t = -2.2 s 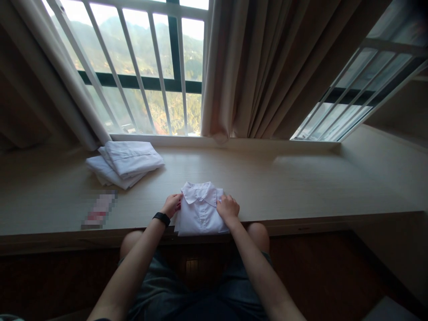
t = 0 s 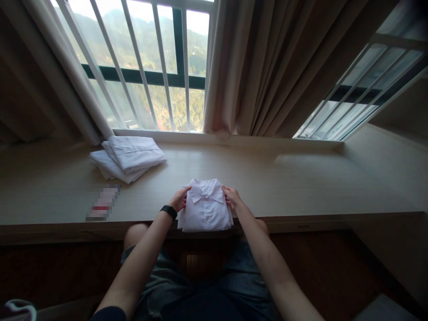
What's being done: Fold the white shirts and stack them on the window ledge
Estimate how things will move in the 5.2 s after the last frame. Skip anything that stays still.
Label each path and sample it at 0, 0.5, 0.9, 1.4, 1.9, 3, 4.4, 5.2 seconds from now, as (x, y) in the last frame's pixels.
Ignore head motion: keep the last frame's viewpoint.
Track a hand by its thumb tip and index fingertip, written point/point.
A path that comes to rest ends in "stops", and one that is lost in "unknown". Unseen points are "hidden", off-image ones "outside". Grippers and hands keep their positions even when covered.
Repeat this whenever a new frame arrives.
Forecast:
folded white collared shirt: (205, 207) (206, 207) (206, 206) (206, 207) (206, 208) (206, 210) (205, 189) (206, 189)
left hand: (194, 188)/(193, 191) (195, 192)/(192, 190) (195, 187)/(193, 178) (201, 192)/(201, 185) (200, 194)/(199, 186) (191, 224)/(182, 216) (199, 198)/(197, 185) (199, 198)/(196, 188)
right hand: (220, 188)/(221, 191) (218, 192)/(221, 192) (220, 188)/(219, 183) (211, 188)/(211, 181) (211, 189)/(213, 183) (227, 222)/(231, 216) (215, 195)/(216, 186) (192, 180)/(192, 171)

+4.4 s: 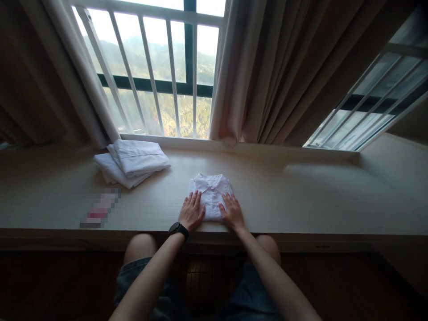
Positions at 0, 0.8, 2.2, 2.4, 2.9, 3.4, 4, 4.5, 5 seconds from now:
folded white collared shirt: (211, 197) (212, 198) (213, 197) (214, 195) (265, 172) (259, 171) (264, 174) stops
left hand: (204, 208)/(202, 193) (204, 207)/(200, 196) (200, 203)/(194, 192) (200, 203)/(193, 192) (202, 205)/(199, 196) (203, 206)/(201, 197) (202, 205)/(200, 197) (176, 178)/(175, 173) (152, 156)/(146, 160)
right hand: (221, 205)/(223, 195) (197, 187)/(197, 177) (224, 197)/(223, 190) (226, 194)/(227, 187) (273, 172)/(275, 167) (264, 168)/(270, 162) (250, 175)/(251, 173) (231, 195)/(232, 201) (231, 194)/(232, 200)

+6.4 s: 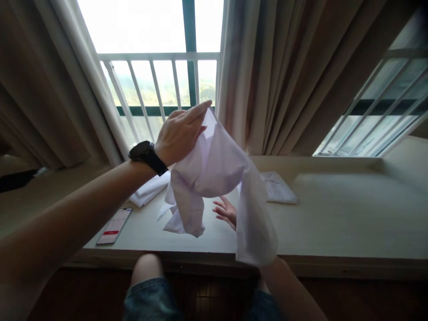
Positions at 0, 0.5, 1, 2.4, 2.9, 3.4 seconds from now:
white long-sleeved shirt: (214, 174) (232, 163) (237, 155) (217, 217) (216, 208) (246, 204)
left hand: (203, 127)/(209, 107) (176, 108)/(180, 75) (155, 111)/(141, 73) (215, 139)/(222, 138) (166, 170)/(161, 182) (187, 184)/(189, 173)

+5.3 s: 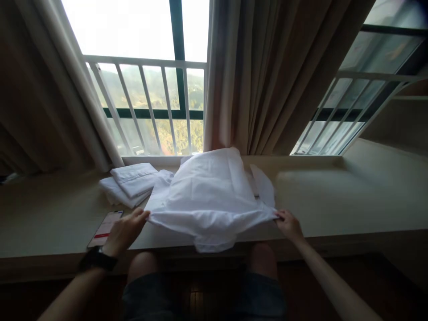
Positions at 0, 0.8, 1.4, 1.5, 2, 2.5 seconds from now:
white long-sleeved shirt: (209, 196) (202, 212) (205, 211) (205, 211) (202, 211) (202, 210)
left hand: (144, 218)/(147, 217) (146, 235)/(139, 229) (182, 225)/(181, 217) (195, 226)/(195, 215) stops
right hand: (275, 216)/(272, 215) (265, 247)/(259, 239) (262, 233)/(262, 228) (263, 223)/(264, 220) (260, 195)/(260, 194) (302, 231)/(298, 230)

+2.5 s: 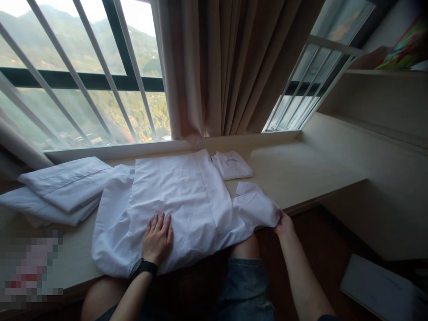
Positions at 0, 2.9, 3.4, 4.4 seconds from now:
white long-sleeved shirt: (177, 210) (172, 215) (166, 215) (175, 212)

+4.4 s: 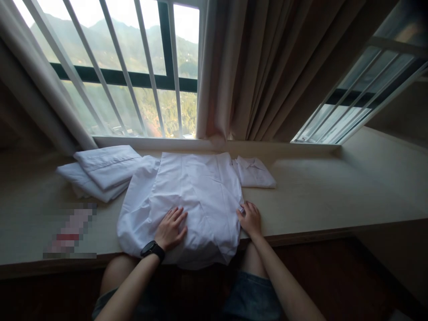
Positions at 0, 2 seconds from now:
left hand: (185, 226)/(187, 213) (141, 206)/(124, 207)

